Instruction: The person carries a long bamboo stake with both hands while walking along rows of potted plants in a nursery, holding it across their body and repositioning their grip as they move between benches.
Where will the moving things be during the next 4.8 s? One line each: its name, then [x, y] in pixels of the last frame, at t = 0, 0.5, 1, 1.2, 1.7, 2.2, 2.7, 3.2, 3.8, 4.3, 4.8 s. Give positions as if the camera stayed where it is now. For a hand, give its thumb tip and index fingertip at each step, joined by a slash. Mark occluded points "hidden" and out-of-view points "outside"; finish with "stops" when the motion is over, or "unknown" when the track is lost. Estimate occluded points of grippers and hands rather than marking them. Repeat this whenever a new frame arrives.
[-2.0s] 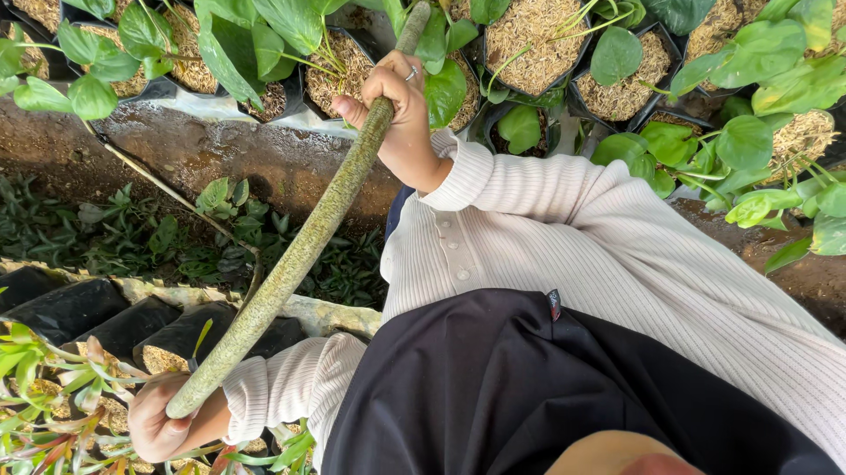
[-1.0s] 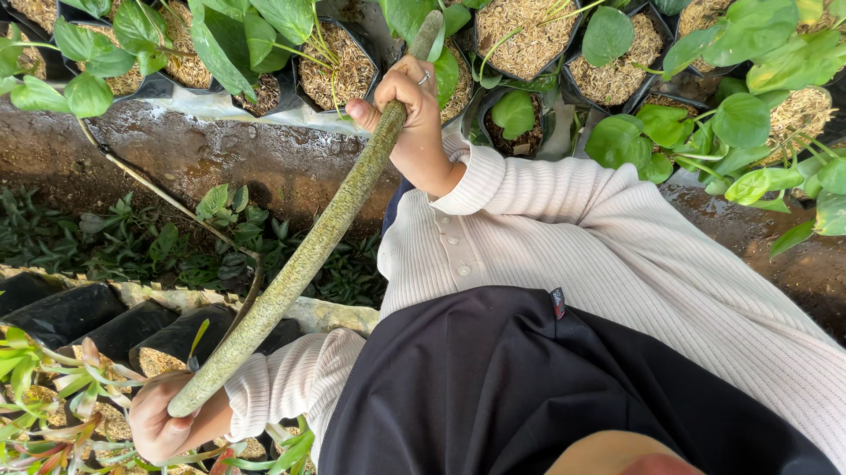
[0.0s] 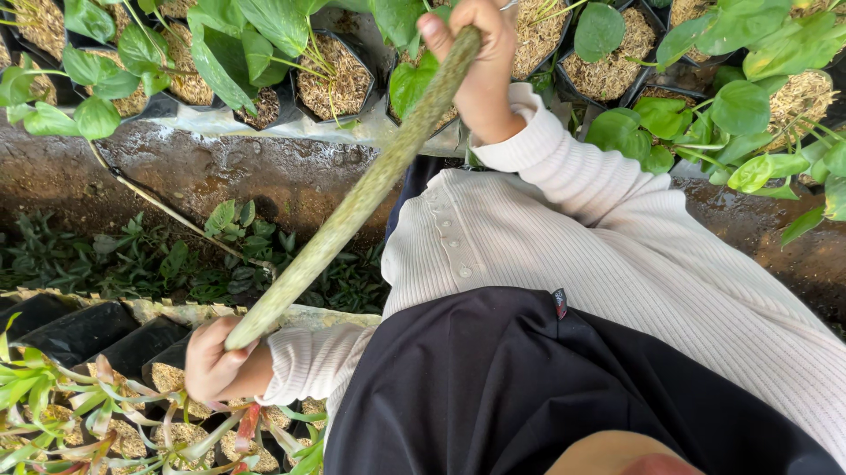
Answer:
long green speckled stake-like hose: [371, 189] [387, 173] [380, 182] [384, 183] [409, 153] [395, 159] [389, 163] [389, 166] [367, 177] [369, 176] [370, 163]
left hand: [247, 354]/[254, 329] [270, 340]/[276, 318] [270, 347]/[276, 324] [274, 345]/[279, 327] [280, 314]/[286, 297] [281, 322]/[287, 308] [278, 327]/[286, 310] [279, 322]/[287, 308] [273, 343]/[279, 326] [272, 337]/[280, 321] [272, 328]/[280, 314]
right hand: [419, 17]/[461, 43] [446, 6]/[478, 33] [428, 18]/[465, 39] [434, 27]/[472, 46] outside/[517, 14] outside/[494, 15] outside/[484, 18] [453, 1]/[489, 25] [412, 19]/[453, 42] [417, 23]/[458, 46] [416, 9]/[455, 32]

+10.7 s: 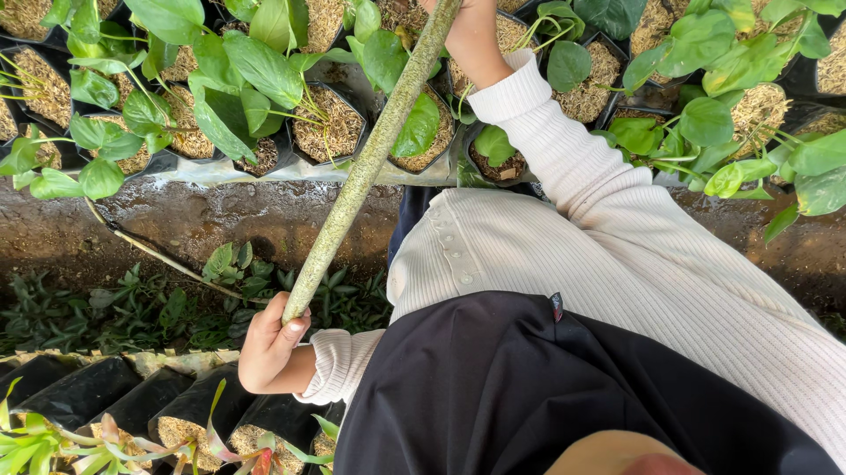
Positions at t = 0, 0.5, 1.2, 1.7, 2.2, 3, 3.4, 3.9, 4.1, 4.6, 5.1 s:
long green speckled stake-like hose: [374, 152] [378, 149] [377, 195] [380, 215] [395, 218] [393, 247] [415, 259] [425, 270] [437, 255] [458, 224] [466, 214]
left hand: [304, 322]/[303, 318] [309, 312]/[310, 310] [294, 358]/[300, 346] [310, 375]/[315, 360] [332, 375]/[332, 363] [271, 392]/[278, 377] [294, 400]/[297, 382] [297, 403]/[300, 385] [308, 390]/[312, 374] [333, 359]/[335, 346] [329, 343]/[330, 331]

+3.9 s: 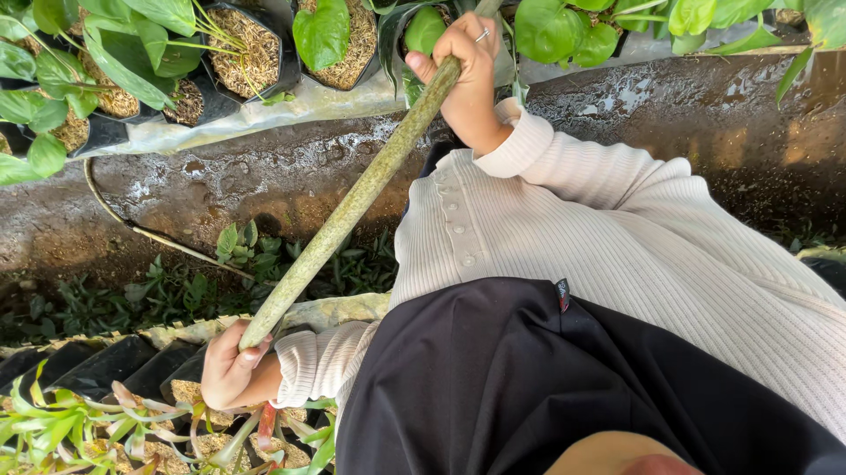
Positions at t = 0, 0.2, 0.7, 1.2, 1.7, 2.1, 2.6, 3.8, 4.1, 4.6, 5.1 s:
long green speckled stake-like hose: [364, 195] [371, 175] [384, 133] [391, 121] [379, 118] [363, 119] [340, 85] [358, 113] [362, 115] [372, 71] [386, 7]
left hand: [257, 350]/[266, 335] [263, 336]/[273, 322] [277, 301]/[287, 290] [270, 284]/[279, 275] [267, 284]/[278, 276] [255, 272]/[259, 270] [230, 230]/[235, 229] [258, 270]/[267, 268] [267, 274]/[275, 273] [275, 250]/[285, 252] [297, 217]/[305, 220]
right hand: [404, 55]/[446, 67] [420, 21]/[461, 40] outside outside outside outside outside outside outside outside outside

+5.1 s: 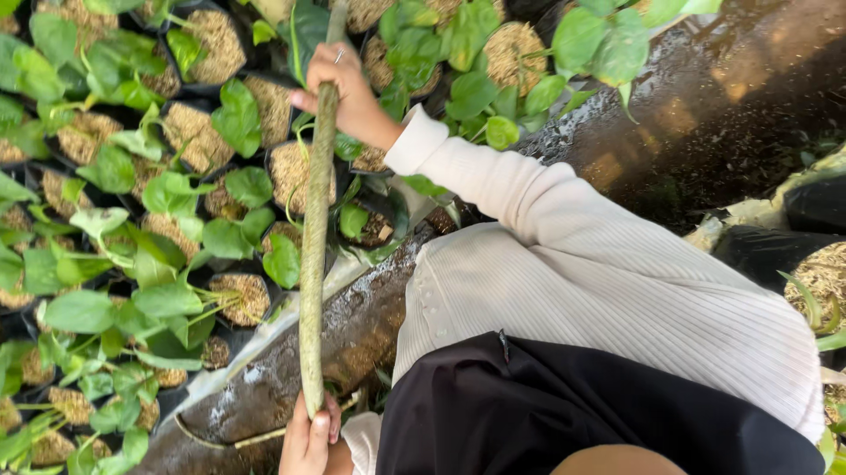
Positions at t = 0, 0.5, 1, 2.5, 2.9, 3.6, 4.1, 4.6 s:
long green speckled stake-like hose: [313, 237] [318, 242] [323, 254] [338, 246] [320, 244] [306, 252] [310, 250] [349, 253]
left hand: [323, 409]/[333, 404] [324, 401]/[334, 402] [329, 406]/[339, 405] [347, 403]/[358, 403] [316, 397]/[329, 397] [305, 422]/[319, 418] [304, 419]/[317, 414] [312, 421]/[324, 413]
right hand: [283, 100]/[323, 94] [288, 103]/[325, 96] [292, 120]/[329, 111] [306, 110]/[341, 104] [303, 100]/[338, 99] [287, 112]/[327, 109] [299, 106]/[340, 106] [364, 103]/[402, 112]

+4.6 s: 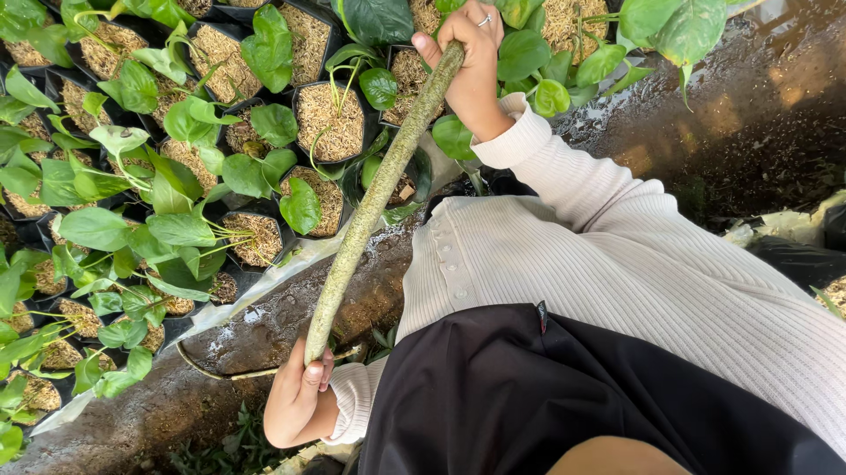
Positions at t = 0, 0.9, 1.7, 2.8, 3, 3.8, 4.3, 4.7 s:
long green speckled stake-like hose: [375, 198] [369, 200] [385, 209] [386, 199] [377, 210] [388, 197] [395, 214] [403, 232]
left hand: [318, 360]/[330, 355] [332, 364]/[343, 358] [323, 371]/[333, 364] [335, 358]/[343, 354] [333, 369]/[342, 365] [345, 362]/[353, 357] [349, 376]/[357, 372] [342, 393]/[350, 386]
right hand: [413, 36]/[453, 52] [390, 39]/[432, 50] [427, 61]/[466, 74] [424, 45]/[462, 57] [412, 61]/[450, 69] [415, 39]/[456, 48] [425, 59]/[464, 68] [446, 78]/[483, 91]

